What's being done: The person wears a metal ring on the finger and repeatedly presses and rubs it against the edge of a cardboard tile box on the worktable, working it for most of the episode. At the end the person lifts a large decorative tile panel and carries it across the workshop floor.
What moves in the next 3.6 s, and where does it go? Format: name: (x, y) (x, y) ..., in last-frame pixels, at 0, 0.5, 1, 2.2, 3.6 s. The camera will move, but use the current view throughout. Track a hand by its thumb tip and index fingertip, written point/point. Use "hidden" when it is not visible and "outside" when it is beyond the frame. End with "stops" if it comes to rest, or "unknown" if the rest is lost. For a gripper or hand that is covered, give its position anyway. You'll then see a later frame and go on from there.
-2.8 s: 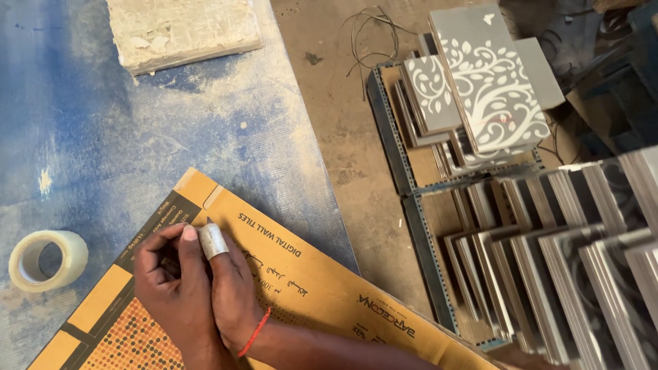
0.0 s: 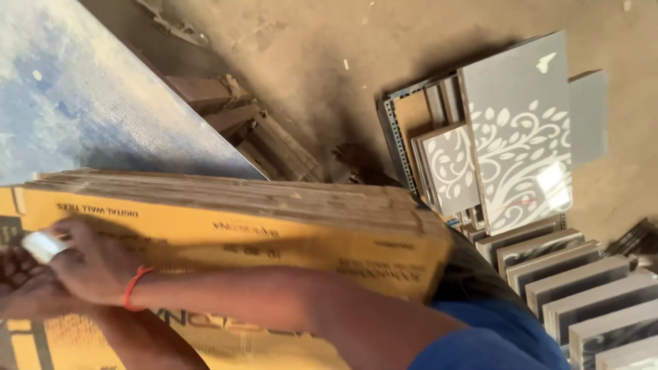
left hand: outside/(7, 256) (103, 284)/(72, 281) (125, 300)/(77, 297) outside outside
right hand: (64, 257)/(64, 226) (244, 320)/(237, 288) (272, 345)/(259, 315) (578, 130)/(551, 125) (649, 135)/(623, 139)

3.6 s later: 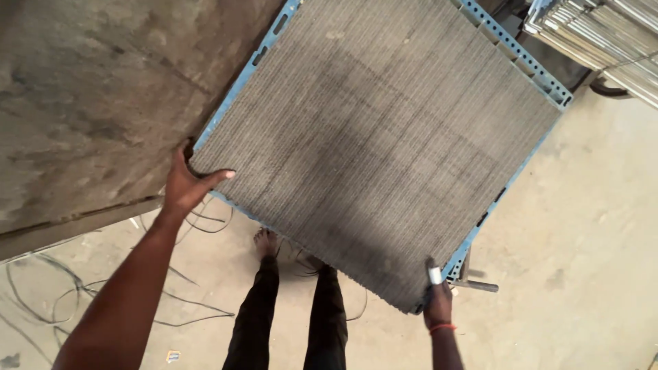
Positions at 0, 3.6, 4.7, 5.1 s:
blue plastic pallet with grey ribbed sheet: (375, 139) (162, 109) hidden hidden
blue plastic pallet with brown cardboard sheet: hidden hidden (430, 167) (359, 167)
left hand: (231, 172)/(196, 147) outside (291, 253)/(280, 238) (293, 164)/(256, 135)
right hand: (436, 268)/(429, 261) (233, 208)/(231, 192) (369, 342)/(376, 325) (430, 241)/(452, 238)

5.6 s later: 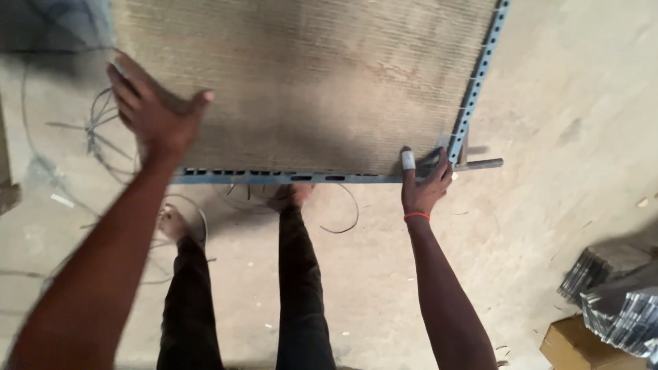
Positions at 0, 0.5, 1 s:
blue plastic pallet with brown cardboard sheet: (303, 67) (357, 70) (356, 143)
left hand: (206, 104)/(113, 66) (201, 164)/(215, 152) (263, 260)/(255, 248)
right hand: (408, 160)/(444, 149) (431, 188)/(420, 171) (459, 245)/(451, 229)

